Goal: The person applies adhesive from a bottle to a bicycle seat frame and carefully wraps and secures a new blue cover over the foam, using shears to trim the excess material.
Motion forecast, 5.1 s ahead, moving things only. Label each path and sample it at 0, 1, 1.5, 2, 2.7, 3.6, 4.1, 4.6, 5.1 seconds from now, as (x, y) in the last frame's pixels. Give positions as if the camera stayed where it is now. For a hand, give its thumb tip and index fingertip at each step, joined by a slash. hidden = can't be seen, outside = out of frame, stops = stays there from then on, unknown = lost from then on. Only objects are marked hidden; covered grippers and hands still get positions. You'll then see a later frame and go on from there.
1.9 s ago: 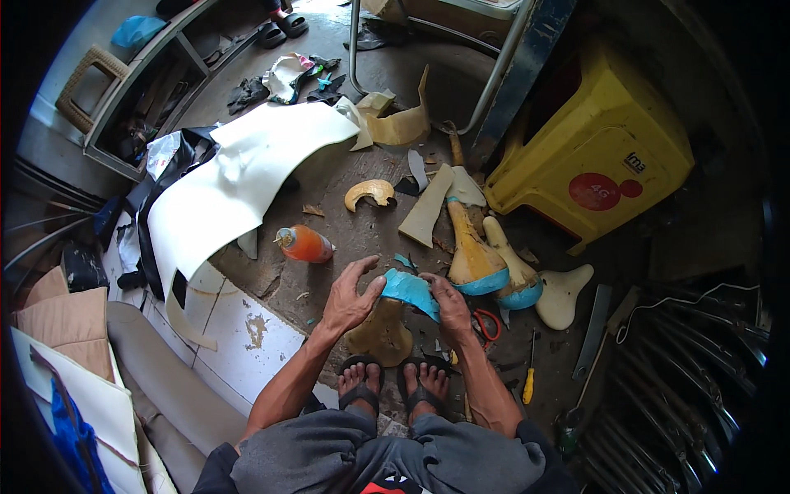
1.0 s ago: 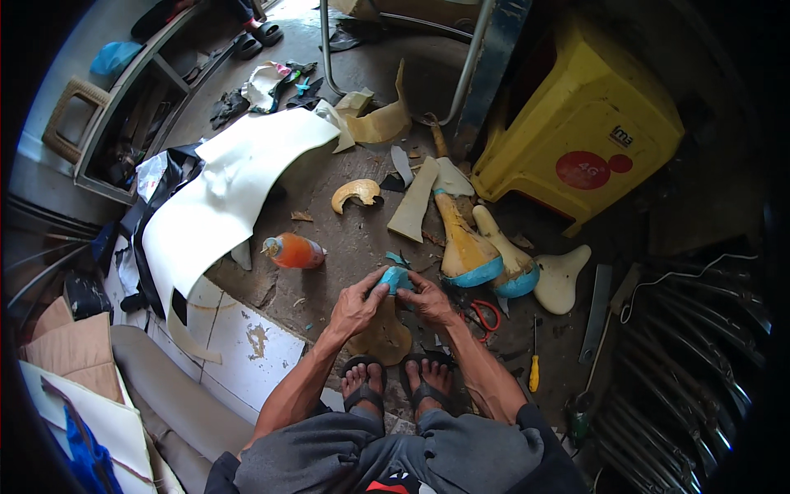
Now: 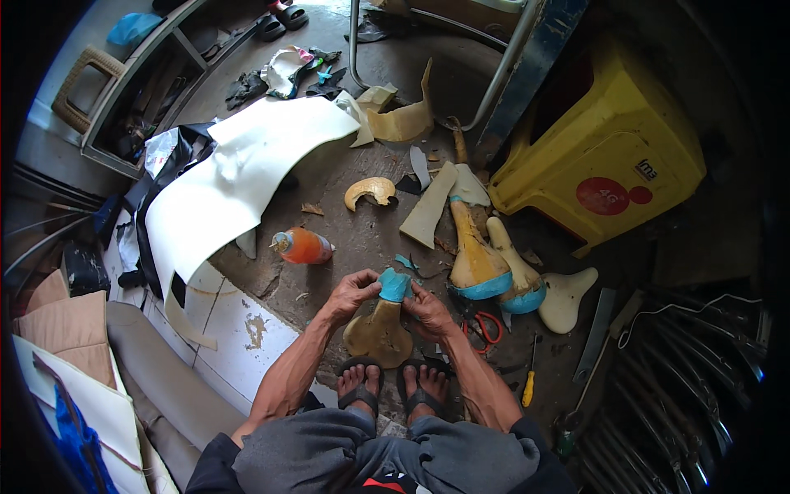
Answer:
tan foam bicycle saddle: (380, 332) (394, 338) (394, 336) (393, 338) (391, 335) (385, 327) (385, 327) (382, 339) (363, 340)
blue cover sheet: (394, 285) (394, 288) (394, 287) (402, 282) (397, 278) (379, 246) (395, 262) (387, 258) (356, 235)
red-handled shears: (480, 329) (480, 329) (480, 329) (480, 329) (480, 326) (459, 346) (417, 356) (429, 360) (436, 360)
left hand: (381, 285)/(383, 285) (403, 299)/(382, 291) (406, 297)/(385, 295) (401, 298)/(378, 286) (398, 310)/(372, 275) (369, 284)/(351, 244) (389, 305)/(376, 270) (370, 303)/(350, 258) (337, 285)/(346, 250)
right hand: (403, 299)/(396, 281) (402, 299)/(397, 276) (404, 298)/(399, 277) (422, 302)/(421, 287) (468, 336)/(481, 319) (460, 358)/(463, 335) (405, 353)/(421, 335) (420, 358)/(445, 338) (426, 357)/(444, 334)

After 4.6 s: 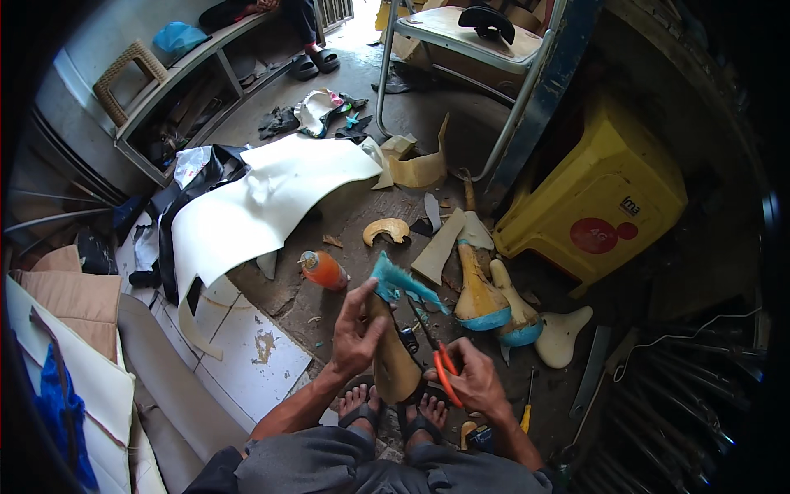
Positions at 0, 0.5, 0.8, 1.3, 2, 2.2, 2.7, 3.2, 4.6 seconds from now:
tan foam bicycle saddle: (393, 352) (374, 355) (381, 356) (383, 361) (394, 369) (396, 368) (390, 370) (389, 373) (361, 388)
blue cover sheet: (402, 282) (376, 261) (392, 268) (396, 273) (407, 281) (410, 281) (403, 281) (401, 282) (432, 308)
red-handled shears: (438, 357) (443, 364) (435, 361) (424, 354) (424, 351) (427, 350) (428, 352) (432, 353) (476, 357)
left hand: (384, 321)/(371, 279) (356, 303)/(365, 274) (367, 306)/(368, 273) (367, 312)/(372, 282) (376, 321)/(380, 288) (379, 322)/(383, 288) (375, 320)/(386, 294) (375, 318)/(386, 292) (394, 332)/(421, 320)
right hand: (425, 374)/(449, 359) (430, 376)/(447, 358) (421, 374)/(437, 360) (422, 361)/(424, 351) (419, 357)/(420, 350) (419, 358)/(420, 352) (418, 361)/(419, 355) (419, 359)/(431, 352) (459, 369)/(473, 339)

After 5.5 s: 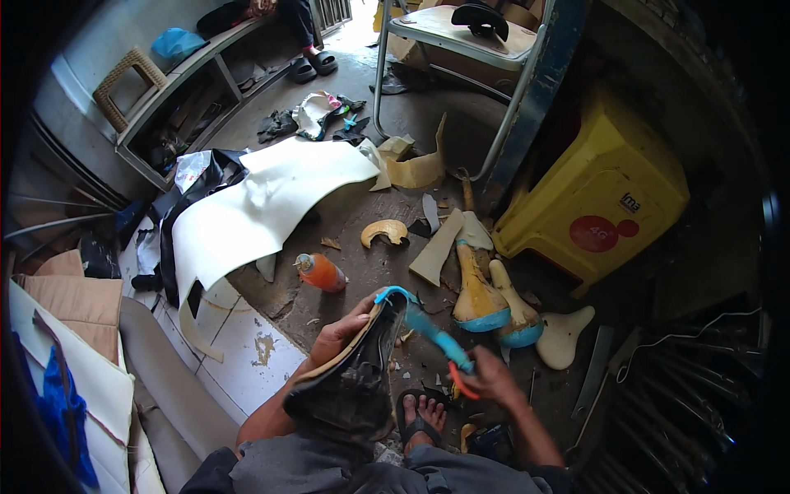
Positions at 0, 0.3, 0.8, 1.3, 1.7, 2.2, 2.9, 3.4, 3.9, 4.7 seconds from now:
tan foam bicycle saddle: (352, 382) (375, 372) (385, 378) (385, 385) (393, 357) (385, 391) (385, 400) (385, 397) (384, 399) (393, 395)
blue cover sheet: (432, 331) (421, 362) stops
red-handled shears: (457, 375) (435, 372) stops
left hand: (367, 320)/(388, 294) (390, 330)/(385, 292) (409, 347)/(397, 297) (406, 352)/(395, 302) (400, 322)/(358, 275) (364, 260)/(408, 295) (361, 272)/(415, 294) (352, 269)/(395, 281) (378, 292)/(398, 299) (362, 302)/(402, 294)
right hand: (454, 376)/(469, 357) (441, 351)/(454, 327) (426, 323)/(421, 302) (425, 330)/(420, 309) (411, 346)/(409, 330) (419, 356)/(397, 361) (408, 362)/(389, 371) (404, 361)/(389, 375) (400, 367)/(394, 379) (408, 360)/(397, 374)

